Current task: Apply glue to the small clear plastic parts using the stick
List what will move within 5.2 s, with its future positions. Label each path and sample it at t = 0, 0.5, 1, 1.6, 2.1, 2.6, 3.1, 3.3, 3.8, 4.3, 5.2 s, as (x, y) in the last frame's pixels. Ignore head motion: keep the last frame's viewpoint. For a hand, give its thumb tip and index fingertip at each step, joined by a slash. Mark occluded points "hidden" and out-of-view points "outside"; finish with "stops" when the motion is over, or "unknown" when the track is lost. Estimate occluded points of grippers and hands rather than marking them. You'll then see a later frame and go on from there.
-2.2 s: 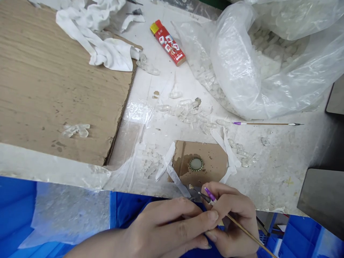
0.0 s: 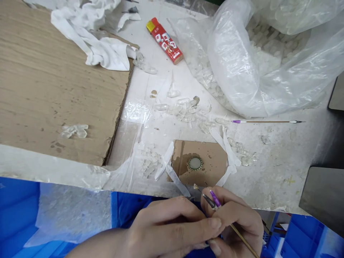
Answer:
wooden glue stick with purple tip: (233, 227) (234, 227) (235, 230) (234, 230) (232, 227) (287, 220) (229, 212) (221, 211) (244, 212) (270, 222) (277, 236)
small clear plastic part: (206, 242) (207, 233) (210, 235) (208, 236) (208, 236) (250, 159) stops
small clear plastic part: hidden hidden hidden hidden hidden hidden (190, 106) (181, 126) (190, 185) (196, 209) (200, 214)
left hand: outside/(244, 223) (201, 241)/(223, 224) (202, 240)/(212, 232) (208, 250)/(217, 235) (204, 245)/(226, 231) (181, 126)/(191, 121) (176, 116)/(190, 105) (172, 129)/(186, 127) (186, 181)/(197, 179) (200, 212)/(211, 198) (211, 227)/(209, 204)
right hand: (195, 236)/(205, 244) (198, 235)/(201, 239) (200, 241)/(202, 246) (199, 246)/(209, 249) (209, 246)/(205, 246) (272, 177)/(262, 165) (211, 178)/(208, 180) (206, 177)/(201, 185) (222, 183)/(218, 187) (247, 214)/(233, 217) (241, 220)/(226, 225)

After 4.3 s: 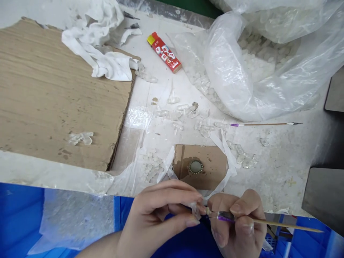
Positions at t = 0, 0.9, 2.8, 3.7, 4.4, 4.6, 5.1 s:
wooden glue stick with purple tip: (263, 221) (270, 235) hidden (243, 228) (240, 230) stops
small clear plastic part: (196, 211) (200, 216) (207, 234) (209, 236) (208, 239) (208, 239) (211, 240)
left hand: (200, 215)/(209, 200) (211, 228)/(208, 206) (213, 247)/(229, 229) (214, 251)/(231, 233) (202, 239)/(228, 229) (203, 238)/(230, 231) (203, 235)/(227, 225)
right hand: (243, 214)/(229, 217) (238, 221)/(224, 226) unknown

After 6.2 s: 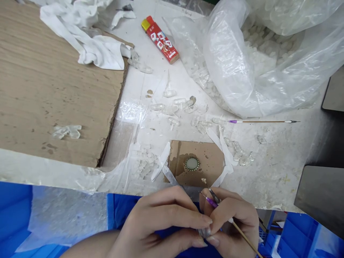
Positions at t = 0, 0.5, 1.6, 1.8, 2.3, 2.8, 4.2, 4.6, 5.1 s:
wooden glue stick with purple tip: (236, 226) (237, 227) (265, 209) (269, 207) (226, 209) (237, 216) (238, 248) stops
small clear plastic part: (205, 232) (206, 233) (241, 165) (244, 158) stops
small clear plastic part: hidden (174, 122) (174, 122) (176, 124) (170, 145) (189, 192) (197, 208) (197, 213) (198, 214)
left hand: (207, 235)/(219, 231) (206, 239)/(216, 235) (197, 181)/(200, 170) (170, 132)/(183, 128) (160, 147)/(172, 147) (189, 189)/(195, 193) (200, 221)/(209, 194) (204, 229)/(216, 201) (205, 231)/(217, 202)
right hand: (195, 242)/(209, 246) (202, 246)/(215, 247) unknown

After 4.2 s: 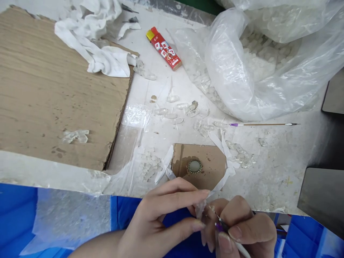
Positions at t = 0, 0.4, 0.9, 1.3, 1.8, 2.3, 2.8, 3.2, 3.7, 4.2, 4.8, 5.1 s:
wooden glue stick with purple tip: (240, 247) (240, 250) (239, 249) (250, 229) hidden hidden hidden hidden hidden hidden hidden hidden
small clear plastic part: (200, 210) (201, 215) (202, 216) (201, 224) hidden hidden hidden hidden hidden hidden hidden hidden
left hand: (203, 223)/(212, 196) (207, 230)/(219, 203) (209, 232)/(220, 204) (211, 242)/(222, 217) unknown
right hand: (227, 235)/(231, 243) (224, 236)/(232, 246) (226, 237)/(229, 245) (238, 211)/(230, 202) unknown

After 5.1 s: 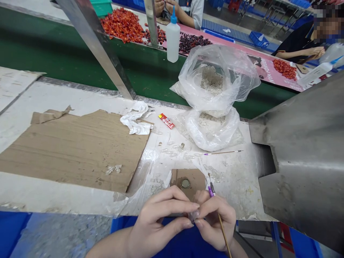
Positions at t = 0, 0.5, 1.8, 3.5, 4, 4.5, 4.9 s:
wooden glue stick with purple tip: (220, 220) (219, 220) (215, 212) (223, 173) (225, 179) (224, 181) (225, 182)
left hand: (192, 223)/(203, 210) (192, 224)/(204, 213) (192, 218)/(200, 209) (190, 193)/(193, 181) (193, 192)/(185, 181) (192, 194)/(182, 184) (192, 193)/(183, 184)
right hand: (195, 223)/(190, 225) (193, 222)/(192, 229) (194, 216)/(189, 219) (212, 180)/(204, 179) (208, 185)/(198, 180) stops

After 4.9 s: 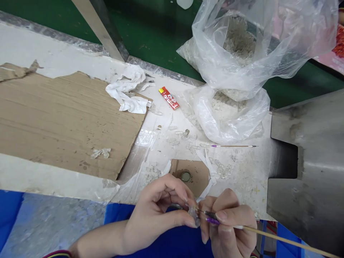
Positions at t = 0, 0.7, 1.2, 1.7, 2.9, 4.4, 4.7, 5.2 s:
wooden glue stick with purple tip: (271, 235) (237, 222) (224, 213) (223, 213) (229, 221) (228, 224) stops
small clear plastic part: (194, 214) (192, 199) (194, 208) (194, 214) (195, 222) (197, 228) (198, 230) hidden
left hand: (200, 222)/(187, 205) (194, 206)/(201, 192) (200, 219)/(208, 201) (196, 224)/(208, 202) (197, 222)/(212, 215) (198, 223)/(212, 223) (192, 226)/(211, 226) (188, 222)/(208, 228)
right hand: (231, 223)/(218, 219) (230, 211)/(226, 201) (203, 205)/(196, 206) (201, 226)/(198, 217) (192, 221)/(196, 230) (202, 233)/(197, 235) (201, 232)/(197, 235) (200, 230)/(193, 234)

